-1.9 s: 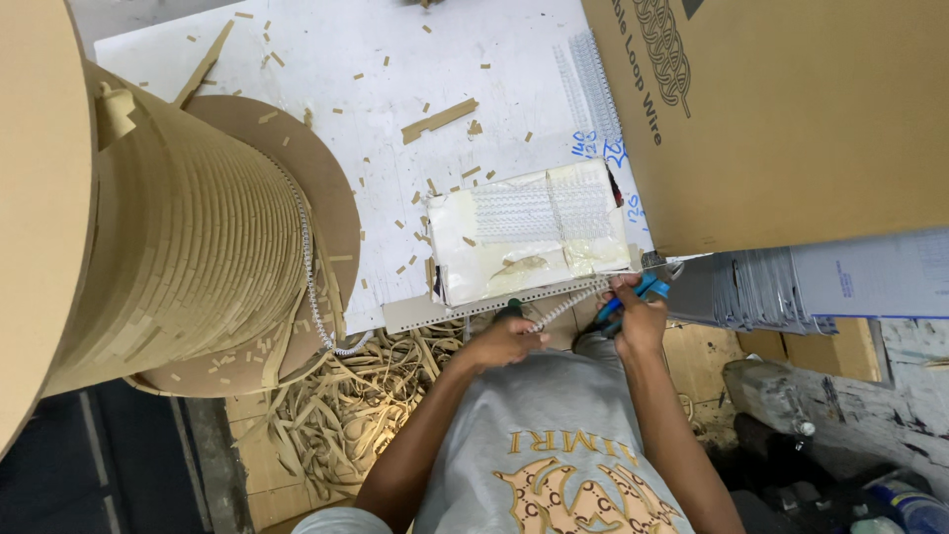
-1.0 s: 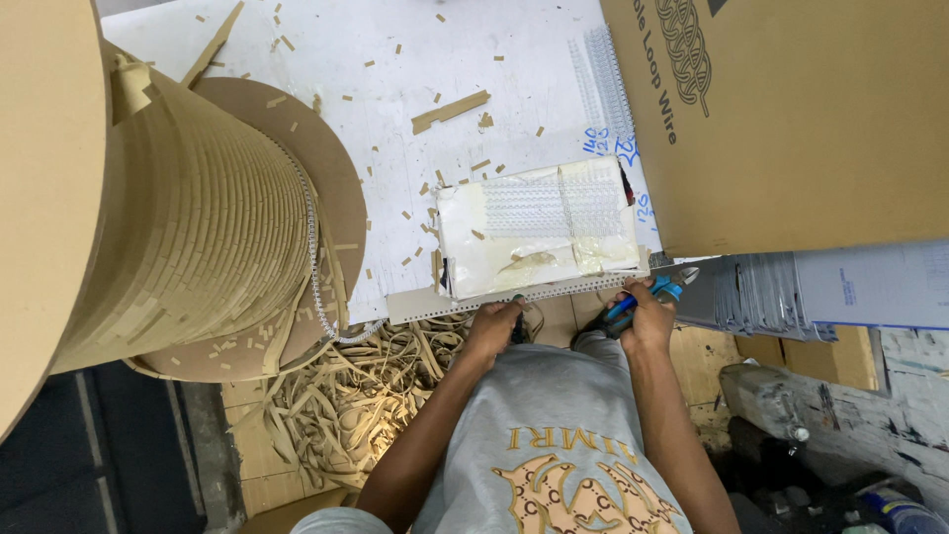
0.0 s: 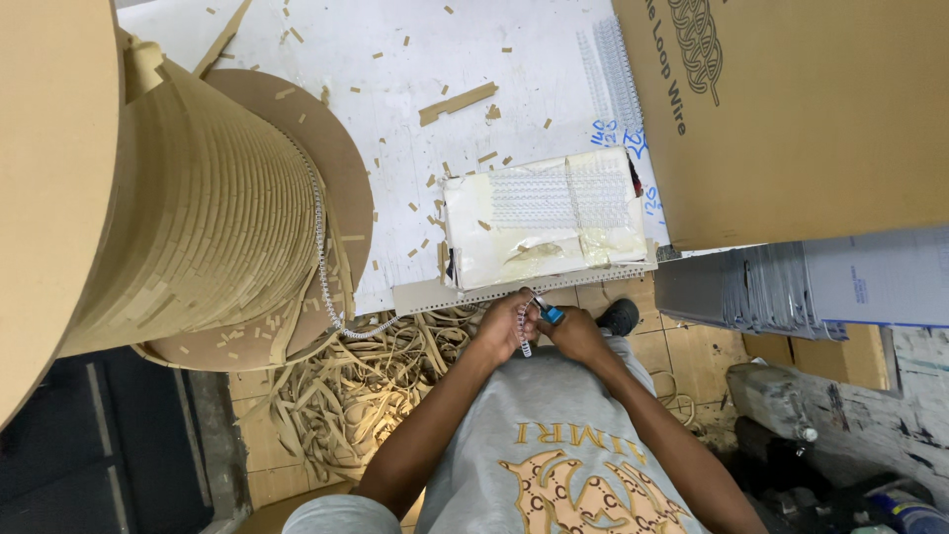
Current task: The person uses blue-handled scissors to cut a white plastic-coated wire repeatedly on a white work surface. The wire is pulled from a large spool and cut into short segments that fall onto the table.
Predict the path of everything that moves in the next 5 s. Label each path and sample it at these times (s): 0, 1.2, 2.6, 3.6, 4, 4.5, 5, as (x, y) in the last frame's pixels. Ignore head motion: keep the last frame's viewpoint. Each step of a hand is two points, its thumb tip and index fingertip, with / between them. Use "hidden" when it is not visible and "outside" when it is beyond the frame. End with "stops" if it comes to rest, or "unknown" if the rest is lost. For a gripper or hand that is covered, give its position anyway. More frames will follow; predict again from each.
blue-handled wire cutters: (550, 313) (668, 281) (666, 280) (564, 315) (552, 311) (611, 301) (660, 294)
left hand: (531, 289)/(533, 303) (526, 286)/(531, 272) (544, 328)/(542, 333) (526, 292)/(533, 303) (530, 287)/(534, 300) (539, 290)/(536, 296) (541, 311)/(550, 302)
right hand: (540, 322)/(551, 331) (632, 269)/(635, 260) (634, 268)/(646, 269) (560, 330)/(560, 319) (546, 322)/(555, 330) (585, 292)/(590, 306) (636, 280)/(634, 294)

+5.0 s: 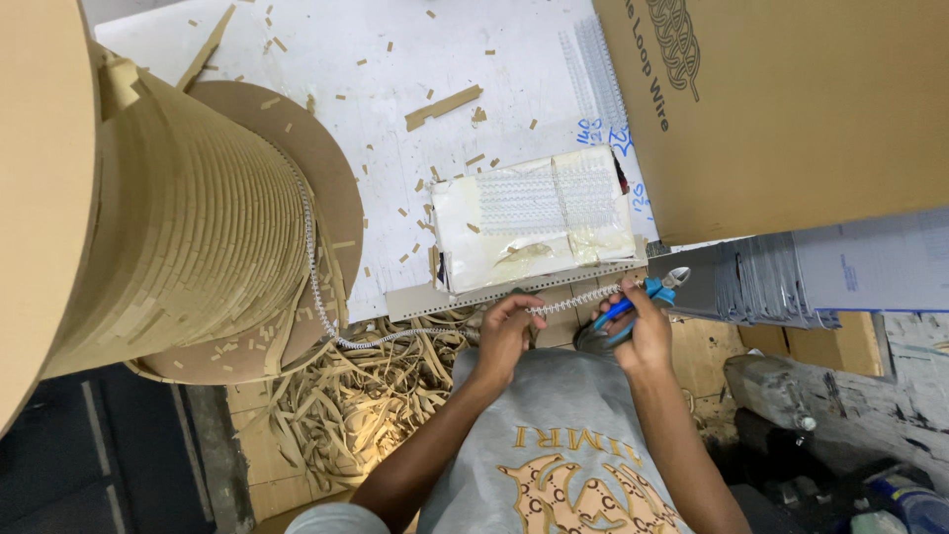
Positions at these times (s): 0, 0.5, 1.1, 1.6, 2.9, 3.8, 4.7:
blue-handled wire cutters: (648, 292) (642, 258) (589, 316) (651, 281) (547, 318) (647, 278) (654, 256)
short white loop wire segment: (578, 300) (550, 241) hidden hidden hidden hidden hidden
short white loop wire segment: hidden hidden hidden hidden hidden (578, 282) (550, 240)
left hand: (531, 313)/(539, 304) (501, 258)/(490, 228) (580, 282)/(578, 328) (526, 319)/(523, 333) (531, 285)/(528, 304) (533, 292)/(535, 295) (487, 249)/(495, 229)
right hand: (624, 279)/(622, 293) (630, 246)/(607, 238) (561, 323)/(569, 329) (620, 268)/(633, 269) (531, 322)/(547, 332) (624, 261)/(622, 274) (629, 249)/(614, 239)

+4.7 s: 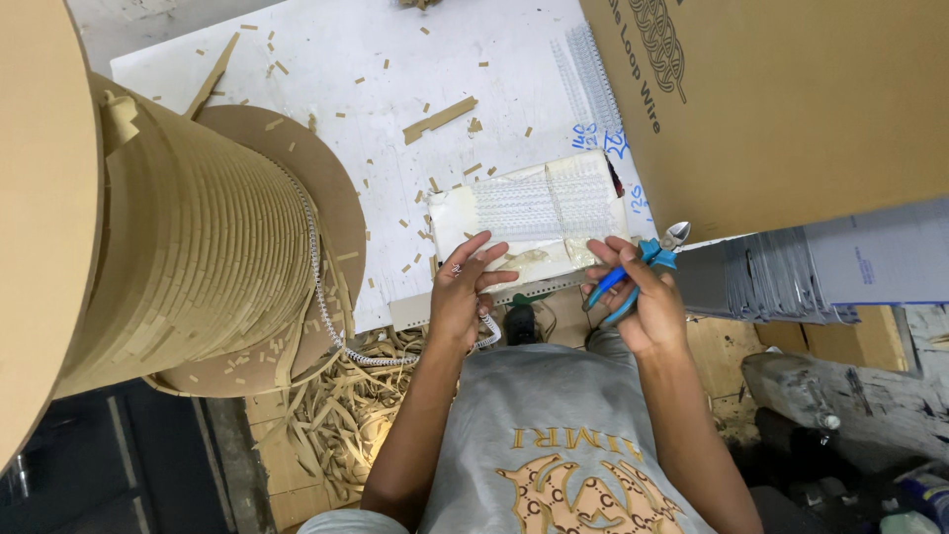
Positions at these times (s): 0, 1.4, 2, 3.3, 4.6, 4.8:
blue-handled wire cutters: (648, 257) (632, 288) (546, 314) (654, 280) (580, 316) (592, 314)
left hand: (481, 256)/(488, 237) (518, 301)/(525, 320) (525, 296)/(531, 310) (531, 296)/(536, 295) (540, 281)/(562, 292) (568, 286)/(576, 313)
right hand: (622, 251)/(607, 241) (606, 284)/(607, 296) (542, 326)/(544, 321) (627, 263)/(625, 279) (546, 335)/(553, 320) (552, 325)/(561, 321)

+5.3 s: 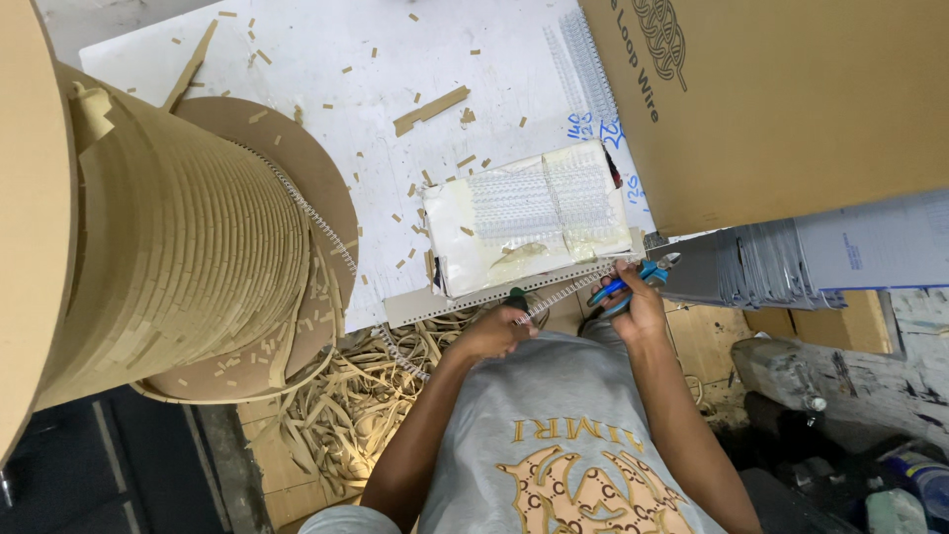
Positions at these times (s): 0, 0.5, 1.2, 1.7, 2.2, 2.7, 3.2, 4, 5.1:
blue-handled wire cutters: (644, 273) (642, 273) (648, 274) (630, 286) (548, 308) (546, 310) (635, 283) (661, 264) (648, 250)
long white loop wire strand: (394, 352) (394, 347) (397, 346) (407, 339) (409, 337) (410, 339) (409, 338) (404, 342) (401, 348)
short white loop wire segment: hidden hidden hidden hidden hidden hidden (572, 279) (553, 267) (565, 260)
left hand: (534, 333)/(531, 337) (523, 299)/(524, 321) (520, 301)/(522, 323) (518, 292)/(529, 317) (520, 296)/(526, 302) (527, 287)/(525, 301) (536, 288)/(525, 298) (499, 268)/(489, 243) (516, 267)/(512, 261)
right hand: (617, 259)/(619, 269) (612, 259)/(618, 268) (621, 258)/(629, 262) (608, 277)/(604, 287) (548, 321)/(545, 306) (537, 326)/(548, 329) (614, 267)/(607, 282) (639, 254)/(623, 251) (620, 259)/(626, 238)

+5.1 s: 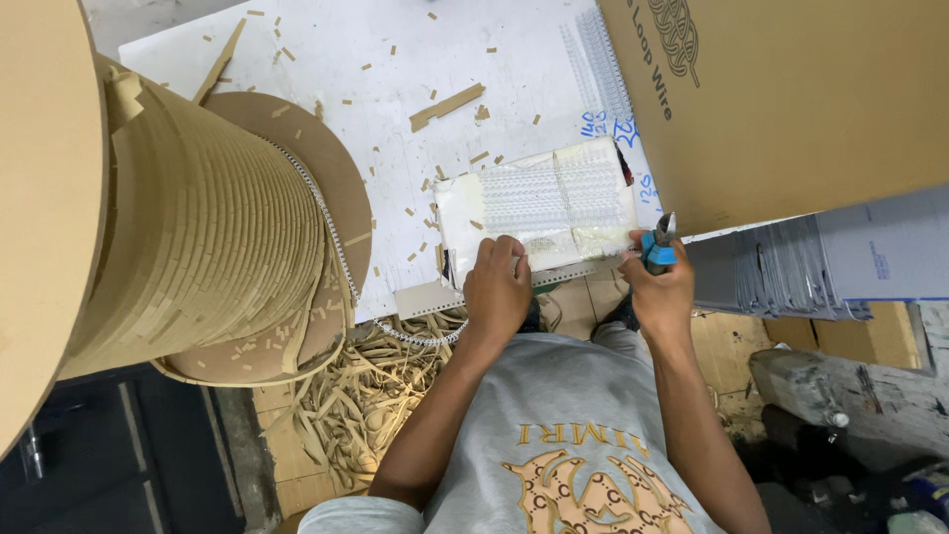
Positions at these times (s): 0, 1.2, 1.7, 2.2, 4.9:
blue-handled wire cutters: (657, 249) (655, 263) (628, 242) (600, 282) (615, 328)
short white loop wire segment: (572, 257) (569, 260) (552, 227) hidden hidden
left hand: (523, 262)/(520, 256) (511, 251)/(510, 251) (512, 240)/(514, 227) (554, 265)/(567, 277) unknown
right hand: (628, 258)/(635, 237) (633, 262)/(629, 253) (600, 246)/(599, 223) (569, 297)/(570, 282) (588, 337)/(579, 330)

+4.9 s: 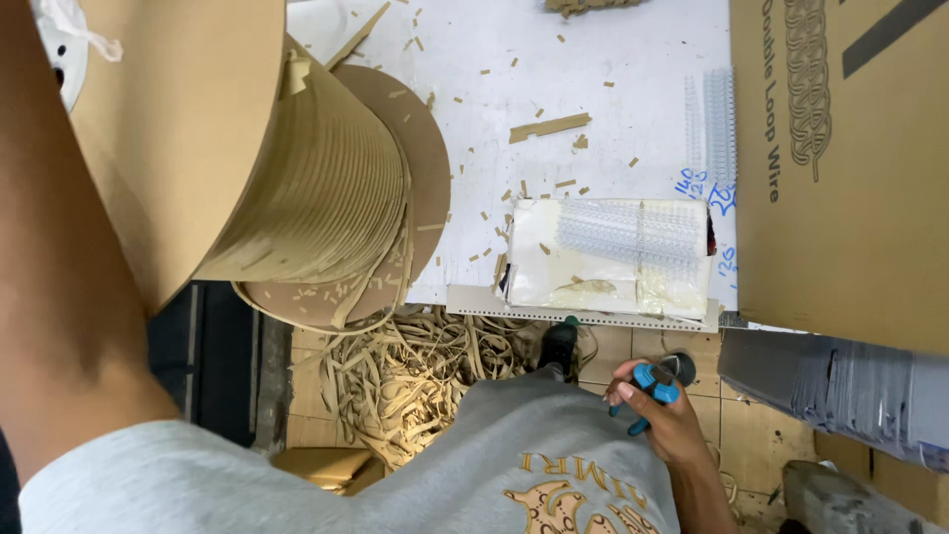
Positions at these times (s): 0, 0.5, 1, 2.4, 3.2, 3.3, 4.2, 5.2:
blue-handled wire cutters: (654, 386) (643, 393) (634, 377) (704, 347) (702, 348) (675, 352) (597, 349) (716, 348)
long white loop wire strand: hidden hidden (112, 382) (416, 320) (413, 307) (415, 308) (411, 311) (411, 316)
right hand: (623, 385)/(616, 376) (614, 393)/(608, 386) (601, 380)/(597, 369) (682, 323)/(685, 333) (693, 319)/(681, 338) (661, 332)/(651, 349) (578, 353)/(589, 369) (682, 326)/(683, 333)

